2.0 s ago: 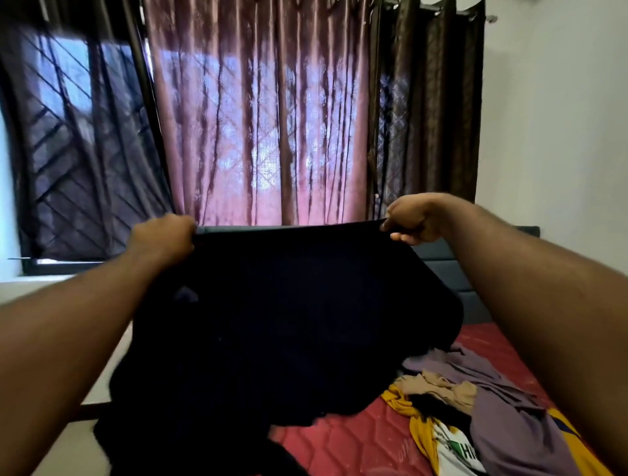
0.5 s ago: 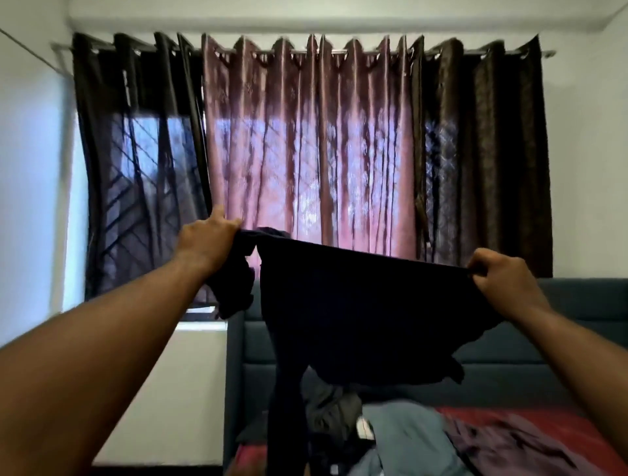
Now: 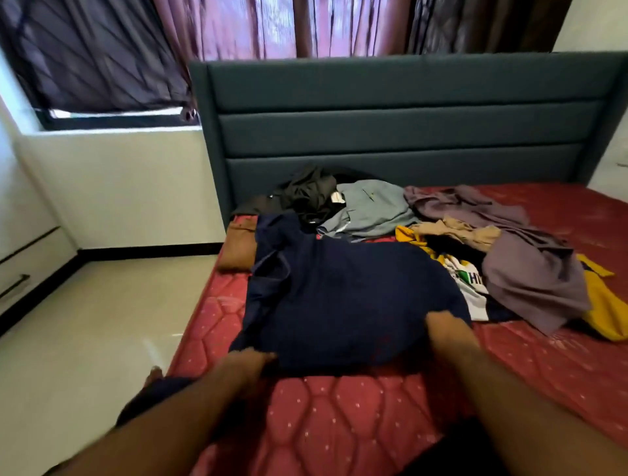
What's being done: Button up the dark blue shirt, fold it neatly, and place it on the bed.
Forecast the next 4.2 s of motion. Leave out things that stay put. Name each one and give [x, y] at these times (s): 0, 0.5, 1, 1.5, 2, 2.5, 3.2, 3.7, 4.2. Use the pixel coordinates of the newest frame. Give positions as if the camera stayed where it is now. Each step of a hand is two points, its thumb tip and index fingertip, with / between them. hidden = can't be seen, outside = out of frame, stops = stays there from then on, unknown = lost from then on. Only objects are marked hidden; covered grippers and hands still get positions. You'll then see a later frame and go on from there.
dark blue shirt: [343, 299] [351, 310] [348, 309] [328, 310] [325, 315] [324, 313] [324, 343] [324, 340] [312, 339]
left hand: [259, 376]/[275, 353] [277, 350]/[268, 341] [259, 351]/[250, 346] [191, 369]/[187, 370] [205, 425]/[214, 380] [286, 382]/[299, 337] [258, 474]/[277, 402] [192, 369]/[185, 381] [188, 368]/[195, 347]
right hand: [433, 330]/[426, 326] [424, 357]/[416, 356] [375, 371]/[361, 348] [315, 376]/[315, 351] [318, 376]/[314, 354] [420, 363]/[415, 354] [418, 390]/[425, 371] [273, 412]/[281, 371] [270, 415]/[278, 376]

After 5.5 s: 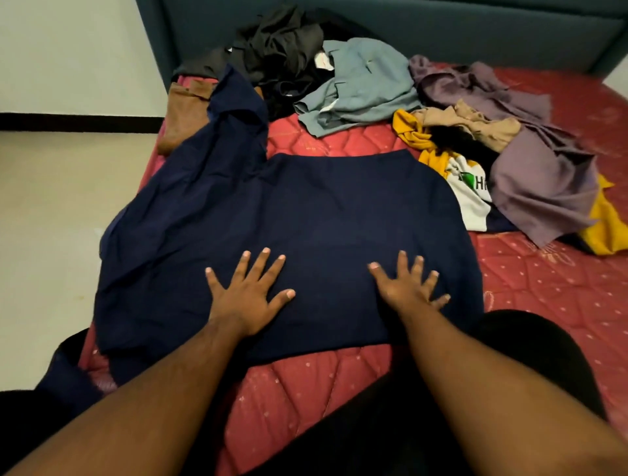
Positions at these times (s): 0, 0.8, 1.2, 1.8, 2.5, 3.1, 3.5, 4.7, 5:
dark blue shirt: [289, 250] [271, 237] [286, 238] [288, 253] [293, 235] [289, 228] [300, 231] stops
left hand: [293, 290]/[283, 256] [219, 182]/[195, 167] [272, 188]/[258, 162] [308, 198]/[298, 174] [357, 217]/[346, 195] [355, 219]/[351, 194] [390, 219]/[394, 204] [399, 217]/[378, 192] [394, 215]/[382, 200]
right hand: [366, 265]/[395, 253] [317, 205]/[313, 197] [328, 180]/[333, 165] [402, 205]/[413, 195] [465, 209]/[468, 195] [427, 221]/[417, 213] [440, 211]/[437, 210] [463, 214]/[462, 210] [455, 219]/[463, 222]

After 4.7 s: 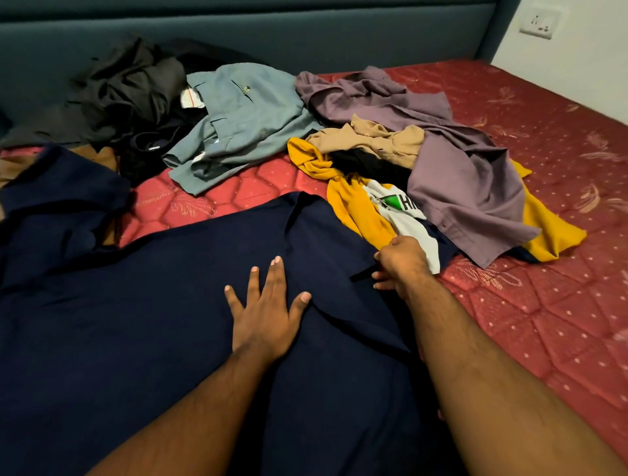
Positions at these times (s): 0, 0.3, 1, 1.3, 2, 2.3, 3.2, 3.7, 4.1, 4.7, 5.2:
dark blue shirt: [172, 353] [173, 355] [176, 343] [173, 329] [163, 344] [163, 357] [115, 425] [133, 410] [134, 398] [135, 394] [146, 404]
left hand: [305, 289]/[275, 257] [299, 286]/[284, 264] [295, 269]/[286, 246] [273, 257]/[253, 229] [254, 254]/[226, 221] [266, 272]/[247, 242] [326, 466]/[300, 383] [338, 455]/[305, 382] [351, 458]/[304, 370] outside/[150, 407] outside
right hand: [386, 256]/[383, 252] [379, 262]/[387, 266] [318, 237]/[313, 239] [293, 250]/[300, 226] [261, 234]/[267, 208] [311, 265]/[322, 230] [418, 421]/[440, 409] [466, 431]/[473, 431] [406, 409]/[407, 426] [426, 364]/[439, 384] [281, 352]/[314, 307]

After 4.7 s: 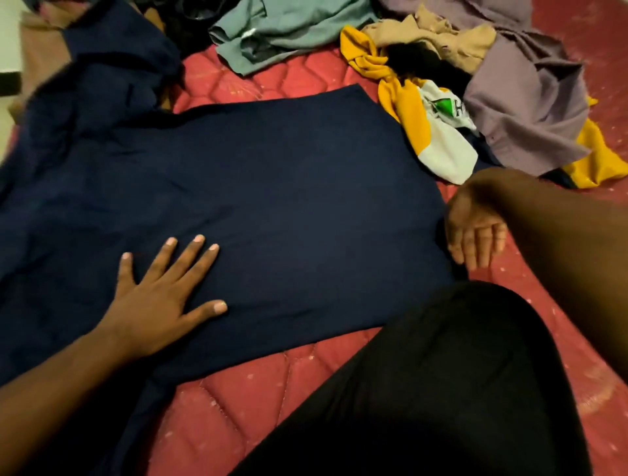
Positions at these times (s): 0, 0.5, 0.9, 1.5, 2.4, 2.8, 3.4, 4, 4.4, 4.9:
dark blue shirt: [206, 226] [210, 240] [208, 233] [217, 244] [216, 179] [214, 180] [180, 192] [201, 188] [179, 193] [177, 199]
left hand: [222, 299]/[213, 243] [79, 325]/[77, 281] [138, 349]/[130, 292] [153, 402]/[163, 339] [141, 193]/[150, 188] [145, 200]/[117, 172] outside outside outside outside
right hand: [449, 249]/[459, 263] [322, 222]/[353, 195] [280, 316]/[298, 241] [357, 323]/[333, 263] [388, 173]/[382, 167] [356, 184]/[360, 160] [177, 278]/[197, 223] [119, 280]/[134, 225] [125, 290]/[127, 231] [216, 279]/[180, 250]

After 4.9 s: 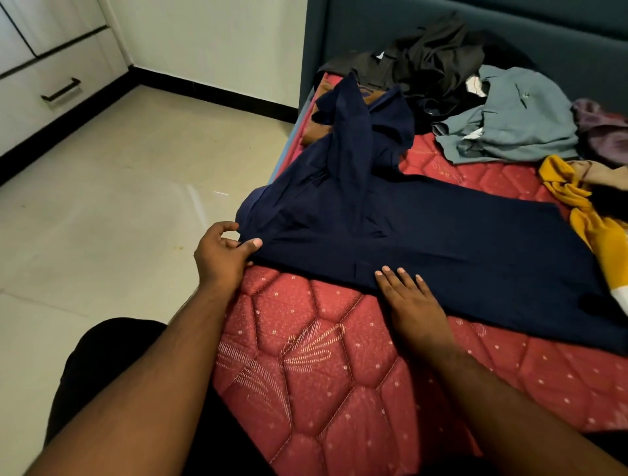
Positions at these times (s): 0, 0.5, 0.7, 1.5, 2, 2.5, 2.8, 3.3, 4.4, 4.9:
left hand: [259, 240]/[239, 228] [345, 292]/[344, 264] [405, 269]/[402, 252] [458, 290]/[443, 255] [460, 290]/[446, 254] [466, 294]/[447, 255] [472, 321]/[460, 276] [491, 314]/[477, 277] [419, 295]/[404, 256] [324, 279]/[308, 240]
right hand: [399, 310]/[382, 275] [392, 307]/[387, 275] [403, 271]/[415, 250] [493, 293]/[515, 267] [486, 288]/[514, 264] [595, 323]/[616, 326] [619, 351]/outside [627, 329]/outside [473, 286]/[497, 265] [369, 282]/[386, 251]

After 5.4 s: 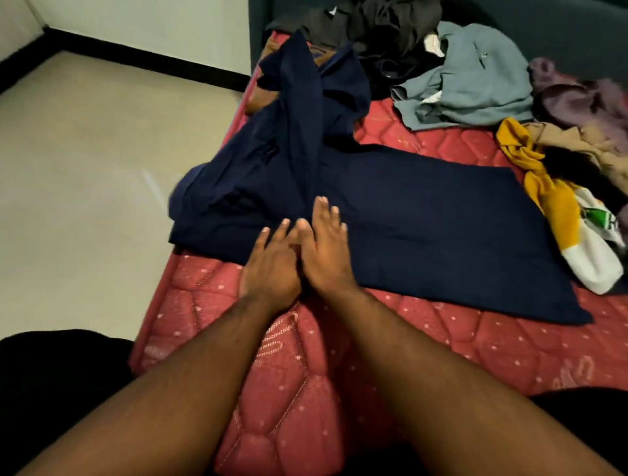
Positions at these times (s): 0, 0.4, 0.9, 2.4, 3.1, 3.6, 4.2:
dark blue shirt: [363, 214] [363, 215] [369, 210] [346, 221] [363, 217] [373, 218] [370, 217]
left hand: [306, 251]/[308, 218] [309, 257]/[299, 226] [384, 248]/[370, 220] [244, 201]/[231, 186] [232, 200]/[226, 194] [267, 209]/[283, 167] [289, 243]/[310, 210]
right hand: [301, 222]/[318, 197] [355, 240]/[370, 218] [417, 261]/[434, 234] [312, 145]/[289, 131] [446, 156]/[445, 142] [496, 244]/[484, 232] [534, 283]/[533, 241]

